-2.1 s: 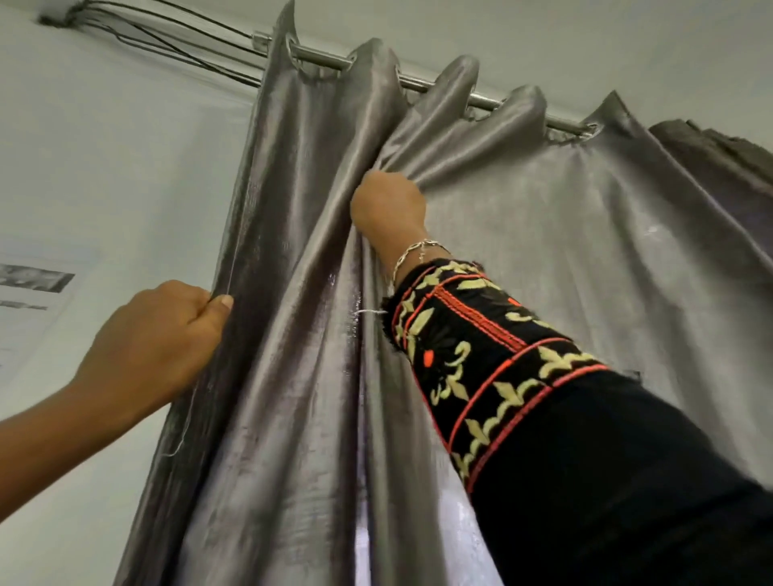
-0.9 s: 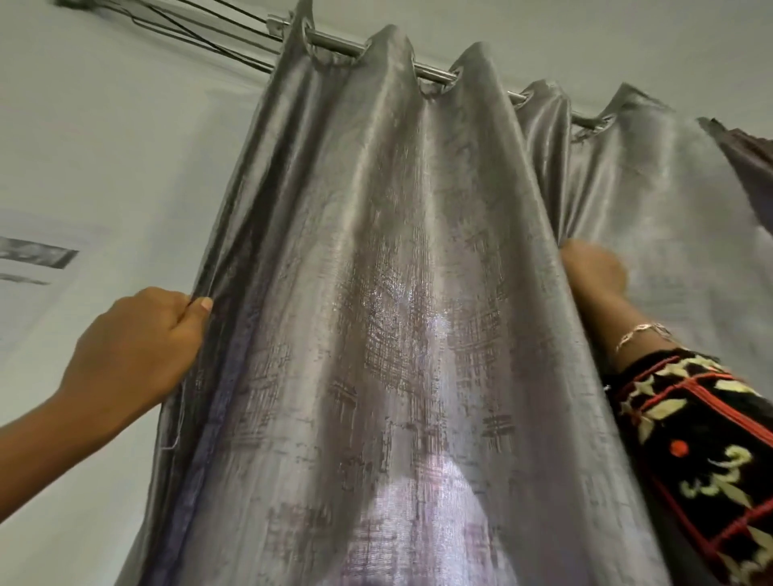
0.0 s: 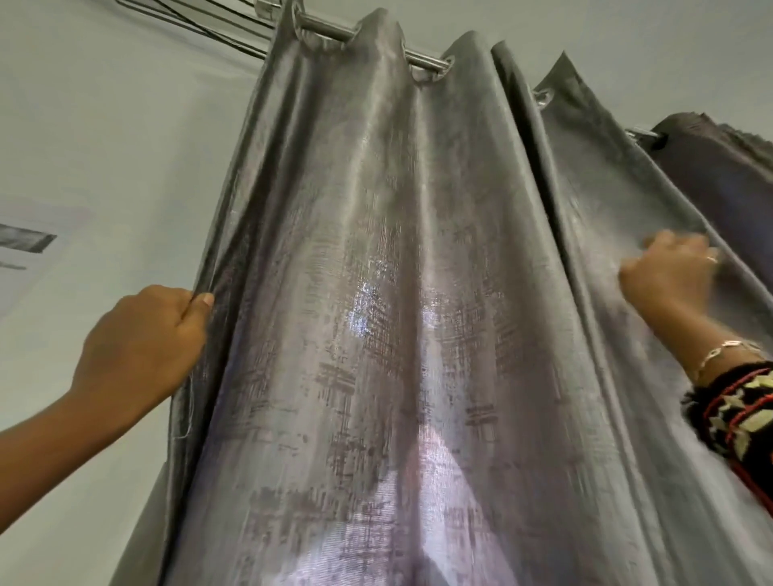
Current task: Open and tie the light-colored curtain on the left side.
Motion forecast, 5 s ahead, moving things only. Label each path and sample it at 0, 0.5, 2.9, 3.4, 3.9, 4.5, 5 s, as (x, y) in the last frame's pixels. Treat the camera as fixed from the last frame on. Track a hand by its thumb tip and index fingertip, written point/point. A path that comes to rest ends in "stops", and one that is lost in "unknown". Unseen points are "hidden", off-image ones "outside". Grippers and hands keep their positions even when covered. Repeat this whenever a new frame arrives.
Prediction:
silver-grey curtain: (423, 326) (419, 317) (35, 394) outside hidden outside outside
left hand: (203, 284)/(183, 341) (182, 282)/(153, 338) outside unknown
right hand: (634, 264)/(668, 256) (629, 262)/(650, 278) (227, 333)/(237, 347) outside outside unknown

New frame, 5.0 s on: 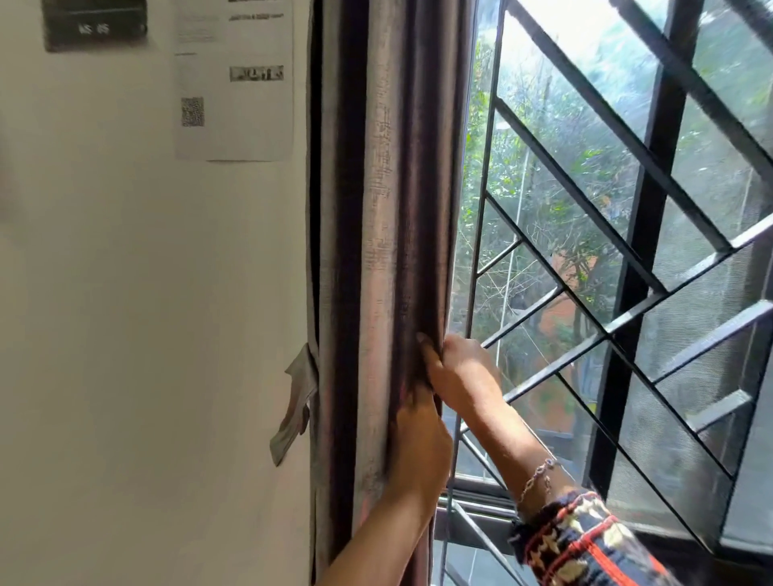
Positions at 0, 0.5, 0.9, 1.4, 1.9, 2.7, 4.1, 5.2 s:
silver-grey curtain: (380, 284) (387, 296) (392, 298) (391, 300) (392, 301) (360, 317) (356, 323) (363, 323)
left hand: (431, 408)/(425, 364) (384, 395)/(324, 355) (404, 418)/(381, 375) (423, 423)/(417, 392) (367, 410)/(335, 400) (396, 453)/(394, 445) (309, 382)/(323, 381) (339, 390)/(350, 383)
right hand: (417, 334)/(434, 358) (430, 336)/(435, 365) (441, 346)/(456, 380) (391, 364)/(425, 403) (409, 366)/(424, 400) (357, 371)/(371, 395) (394, 387)/(387, 386) (341, 430)/(347, 405)

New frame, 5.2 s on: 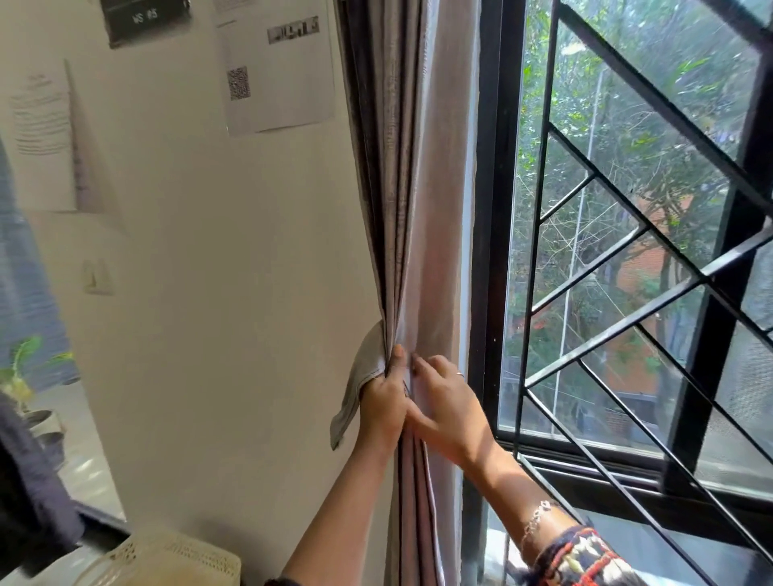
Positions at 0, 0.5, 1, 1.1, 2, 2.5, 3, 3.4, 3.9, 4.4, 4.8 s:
silver-grey curtain: (417, 278) (419, 282) (424, 280) (420, 281) (404, 288) (402, 286) (406, 272) (396, 270) stops
grey fabric tieback strap: (360, 375) (360, 375) (360, 375) (360, 375) (360, 375) (454, 368) (422, 368) (433, 365) (431, 354) (398, 347) (392, 342)
left hand: (397, 345)/(407, 338) (398, 351)/(408, 330) (393, 348)/(403, 332) (397, 348)/(409, 334) (402, 345)/(403, 334) (396, 356)/(373, 330) (406, 378)/(404, 328) (429, 355)/(417, 323) (412, 350)/(410, 357) (382, 350)/(385, 349) (379, 346)/(384, 348)
right hand: (401, 382)/(405, 359) (437, 348)/(453, 316) (443, 356)/(458, 341) (442, 369)/(449, 346) (440, 375)/(444, 351) (474, 372)/(466, 361) (467, 336)/(437, 325) (457, 400)/(435, 337) (477, 346)/(464, 330) (416, 312)/(410, 311) (410, 332)/(399, 319)

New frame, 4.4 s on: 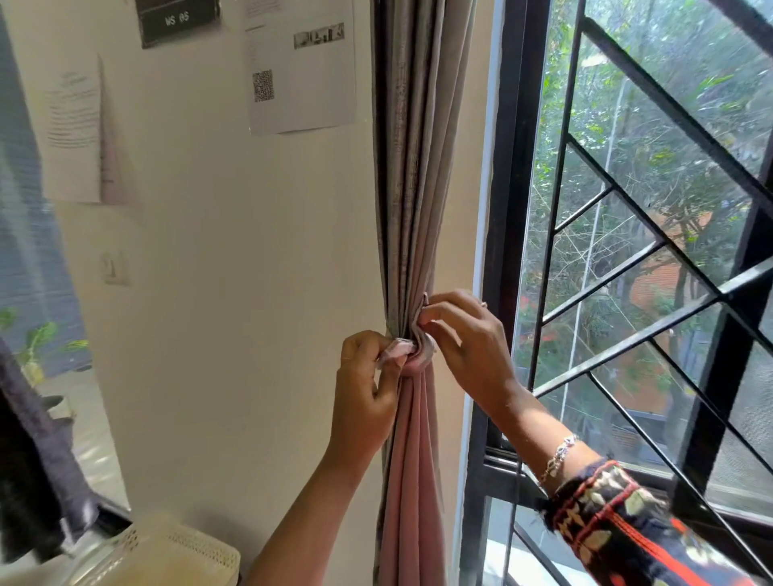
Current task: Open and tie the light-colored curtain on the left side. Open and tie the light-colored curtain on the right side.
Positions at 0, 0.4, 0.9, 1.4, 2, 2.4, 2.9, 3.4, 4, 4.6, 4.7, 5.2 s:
grey fabric tieback strap: (411, 349) (404, 344) (413, 345) (408, 345) (413, 338) (428, 364) (443, 349) (443, 349) (443, 349) hidden hidden hidden
left hand: (392, 351)/(396, 351) (389, 348)/(395, 350) (390, 335)/(395, 335) (391, 331)/(396, 338) (366, 332)/(371, 333) (392, 377)/(397, 387) (443, 425)/(403, 374) (469, 487)/(413, 419) outside/(612, 537) outside outside unknown
right hand: (428, 316)/(422, 315) (421, 336)/(410, 322) (429, 348)/(420, 331) (425, 356)/(422, 358) (453, 350)/(458, 352) (437, 392)/(436, 396) (450, 423)/(473, 375) (489, 485)/(523, 432) outside outside outside unknown

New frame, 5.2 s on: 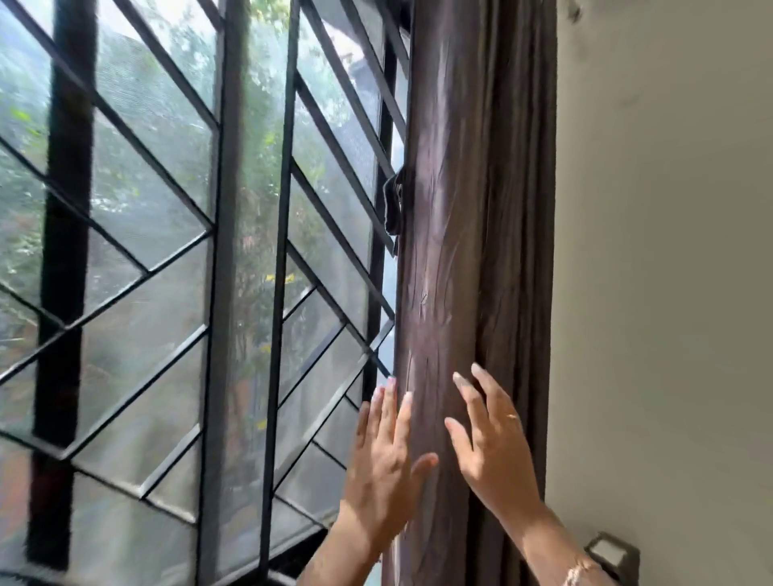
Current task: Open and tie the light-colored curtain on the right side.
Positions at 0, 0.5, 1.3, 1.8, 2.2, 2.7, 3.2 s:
dark brown curtain: (453, 302) (453, 302) (370, 87) (278, 10) outside outside hidden
left hand: (435, 441)/(404, 391) (423, 195)/(407, 166) outside unknown
right hand: (449, 414)/(457, 370) (449, 223)/(463, 190) (403, 100)/(424, 63) outside outside outside outside

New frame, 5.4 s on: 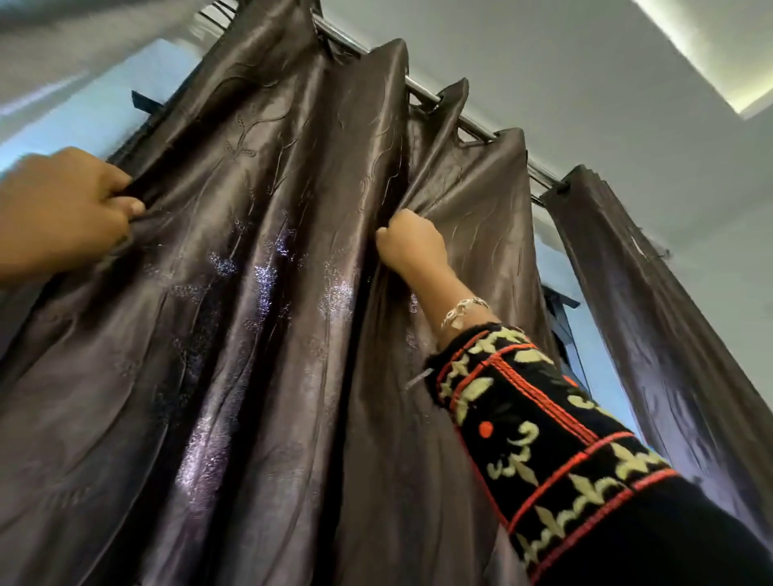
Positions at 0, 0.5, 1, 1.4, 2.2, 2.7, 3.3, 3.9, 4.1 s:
dark brown curtain: (302, 326) (341, 331) (332, 318) (315, 314) (79, 261) (121, 280) (176, 460) outside outside
right hand: (389, 224)/(396, 238) (545, 316)/(594, 327) (583, 371)/(620, 384) (526, 349)/(533, 362) (85, 87)/(95, 102) (165, 196)/(180, 240) (325, 388)/(356, 367) (251, 527)/outside (239, 561)/outside

